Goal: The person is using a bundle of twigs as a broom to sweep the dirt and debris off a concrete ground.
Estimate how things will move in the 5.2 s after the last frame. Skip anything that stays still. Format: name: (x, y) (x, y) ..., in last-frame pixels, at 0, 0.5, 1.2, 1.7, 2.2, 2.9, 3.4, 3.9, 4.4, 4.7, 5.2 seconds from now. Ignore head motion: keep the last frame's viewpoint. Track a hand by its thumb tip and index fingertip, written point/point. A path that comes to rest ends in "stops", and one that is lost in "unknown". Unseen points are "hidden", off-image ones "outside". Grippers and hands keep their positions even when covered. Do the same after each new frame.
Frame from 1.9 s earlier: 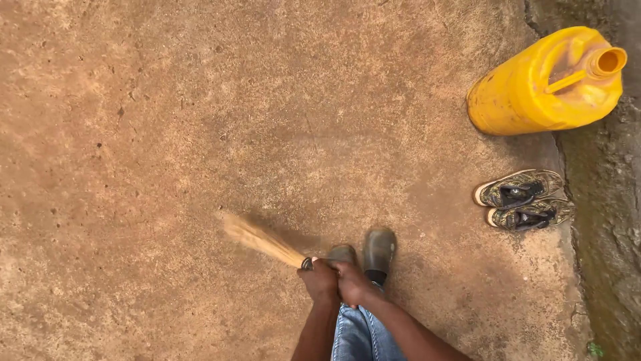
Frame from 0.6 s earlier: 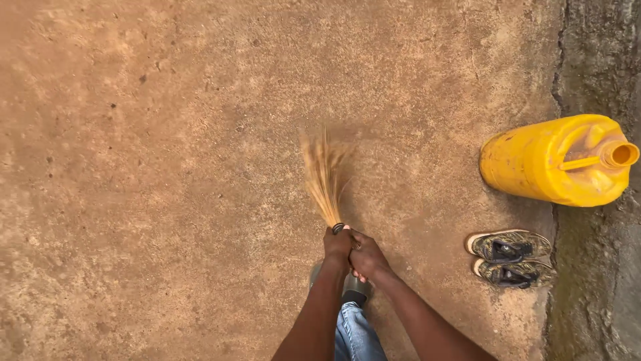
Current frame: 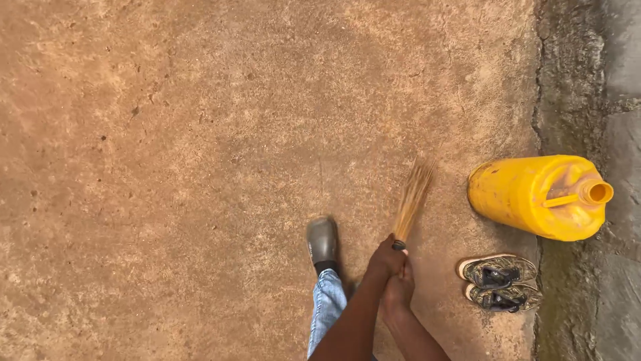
twig broom with black binding: (410, 209) (290, 178) (266, 199) (359, 142) (372, 117) (326, 99) (283, 107) (410, 76) (257, 70) (365, 53) (289, 22)
left hand: (401, 249)/(384, 228) (330, 221)/(306, 218) (304, 214)/(309, 217) (359, 181)/(358, 182) (369, 162)/(355, 155) (358, 137)/(347, 144) (318, 131)/(316, 141) (394, 111)/(388, 114) (299, 100)/(291, 110) (359, 93)/(354, 92) (319, 56)/(303, 67)
right hand: (391, 260)/(403, 246) (328, 246)/(326, 227) (322, 235)/(312, 215) (351, 194)/(351, 176) (359, 173)/(369, 166) (347, 157)/(351, 145) (331, 137)/(322, 125) (379, 111)/(386, 108) (311, 116)/(302, 105) (346, 92)/(359, 86) (313, 74)/(315, 67)

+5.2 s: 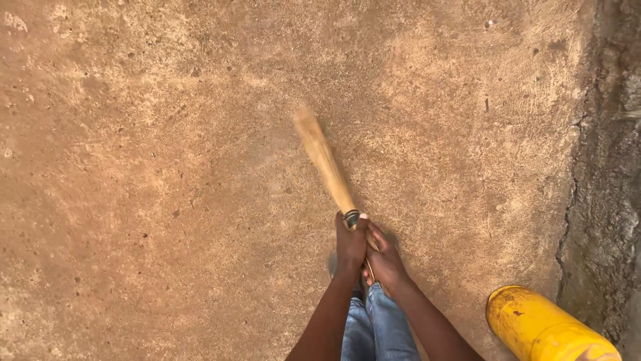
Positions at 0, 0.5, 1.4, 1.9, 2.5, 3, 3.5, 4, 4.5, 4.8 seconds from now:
twig broom with black binding: (333, 178) (283, 223) (284, 166) (363, 133) (415, 123) (277, 149) (344, 99) (377, 85) (280, 100) (426, 49)
left hand: (361, 220)/(342, 214) (330, 217)/(326, 225) (330, 185)/(317, 196) (371, 173)/(357, 173) (402, 163)/(388, 157) (328, 163)/(320, 172) (354, 135)/(350, 140) (376, 129)/(356, 127) (331, 110)/(319, 123) (413, 103)/(398, 91)
right hand: (356, 249)/(356, 228) (351, 233)/(340, 214) (350, 209)/(337, 191) (368, 185)/(362, 174) (379, 170)/(391, 160) (342, 178)/(334, 164) (353, 152)/(358, 136) (369, 152)/(382, 135) (342, 117)/(330, 106) (404, 109)/(407, 97)

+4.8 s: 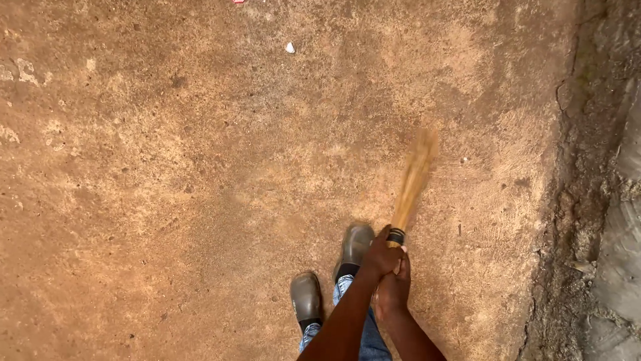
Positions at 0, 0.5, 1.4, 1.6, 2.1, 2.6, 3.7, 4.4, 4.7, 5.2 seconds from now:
twig broom with black binding: (410, 197) (259, 230) (258, 174) (363, 145) (247, 178) (308, 132) (307, 82) (285, 77) (405, 75) (275, 31)
small white scrap: (289, 47) (289, 47) (289, 47) (289, 47) (289, 47) (289, 47) (256, 13) (255, 4) (255, 4) (167, 7)
left hand: (395, 248)/(382, 224) (306, 226)/(312, 231) (305, 199)/(289, 203) (354, 195)/(341, 179) (299, 188)/(284, 199) (323, 174)/(311, 172) (339, 126)/(331, 127) (327, 107)/(325, 114) (392, 113)/(381, 111) (325, 55)/(319, 71)
right hand: (387, 262)/(390, 244) (317, 248)/(309, 231) (312, 225)/(304, 207) (336, 210)/(344, 194) (309, 206)/(301, 190) (326, 183)/(332, 170) (335, 143)/(338, 128) (337, 123)/(330, 107) (378, 112)/(394, 105) (333, 65)/(330, 55)

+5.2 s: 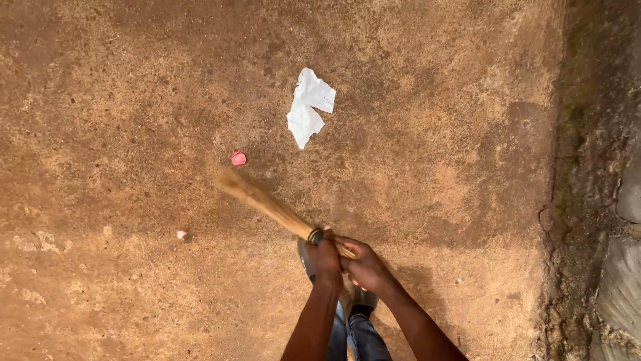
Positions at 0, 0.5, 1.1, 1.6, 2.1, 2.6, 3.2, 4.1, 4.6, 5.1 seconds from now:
twig broom with black binding: (280, 213) (279, 202) (380, 169) (365, 140) (276, 185) (366, 128) (440, 107) (354, 82) (401, 56) (272, 100)
torn wrapper, white with blue and yellow printed side: (306, 105) (285, 112) (260, 133) (215, 158) (201, 178) (194, 208) stops
red bottle cap: (238, 158) (230, 169) (147, 287) hidden hidden hidden hidden hidden hidden hidden
small white scrap: (181, 235) (141, 256) (119, 302) hidden hidden hidden hidden hidden hidden hidden
left hand: (329, 229)/(323, 232) (313, 227)/(314, 228) (373, 214)/(367, 207) (389, 187)/(378, 180) (331, 181)/(333, 188) (375, 173)/(362, 175) (425, 151)/(416, 146) (368, 127)/(365, 136) (402, 106)/(389, 103) (326, 108)/(328, 120)
right hand: (339, 261)/(335, 237) (313, 244)/(311, 229) (362, 218)/(368, 210) (381, 207)/(382, 190) (345, 199)/(330, 186) (378, 172)/(375, 166) (414, 151)/(423, 142) (363, 136)/(365, 124) (396, 129)/(396, 121) (342, 103)/(336, 97)

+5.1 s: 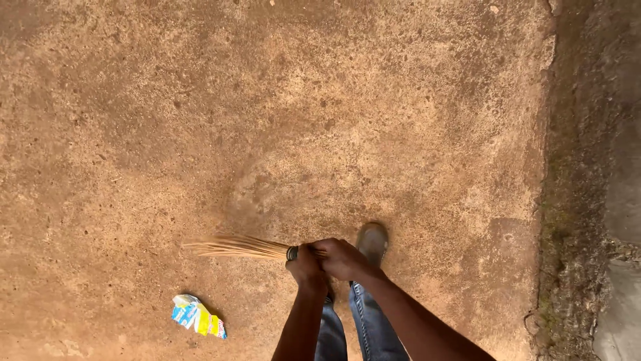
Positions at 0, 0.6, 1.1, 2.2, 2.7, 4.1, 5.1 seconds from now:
twig broom with black binding: (255, 249) (302, 186) (397, 161) (253, 152) (329, 97) outside (311, 25)
left hand: (307, 246)/(310, 250) (329, 219)/(330, 221) (391, 209)/(378, 189) (298, 169)/(299, 173) (344, 158)/(341, 153) (351, 15)/(344, 28) (342, 68)/(337, 71)
right hand: (319, 253)/(315, 242) (332, 228)/(326, 223) (370, 214)/(384, 202) (298, 184)/(293, 175) (330, 152)/(329, 144) (358, 19)/(354, 18) (317, 66)/(330, 65)

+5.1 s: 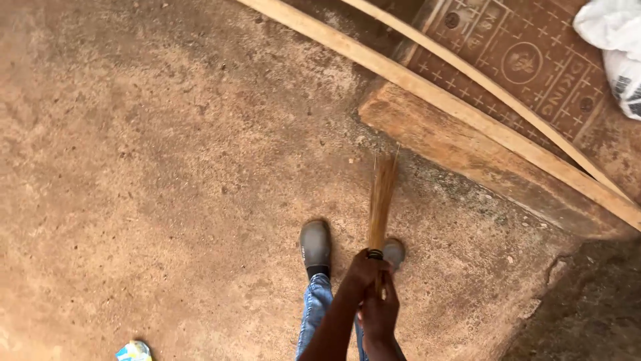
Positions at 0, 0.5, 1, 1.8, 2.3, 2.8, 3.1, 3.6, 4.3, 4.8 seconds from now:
twig broom with black binding: (380, 216) (324, 199) (230, 267) (213, 194) (231, 165) (295, 114) (176, 168) (228, 83) (165, 90) (255, 32)
left hand: (384, 263)/(379, 257) (344, 250)/(337, 236) (286, 260)/(285, 266) (266, 197)/(260, 205) (265, 184)/(253, 193) (310, 153)/(303, 147) (233, 156)/(221, 175) (255, 115)/(254, 119) (211, 92)/(209, 102) (274, 71)/(266, 75)
right hand: (369, 282)/(378, 272) (319, 278)/(326, 255) (287, 288)/(277, 268) (282, 220)/(273, 202) (261, 203)/(262, 190) (281, 167)/(293, 150) (247, 167)/(238, 158) (248, 128)/(251, 119) (210, 100)/(211, 94) (256, 90)/(266, 74)

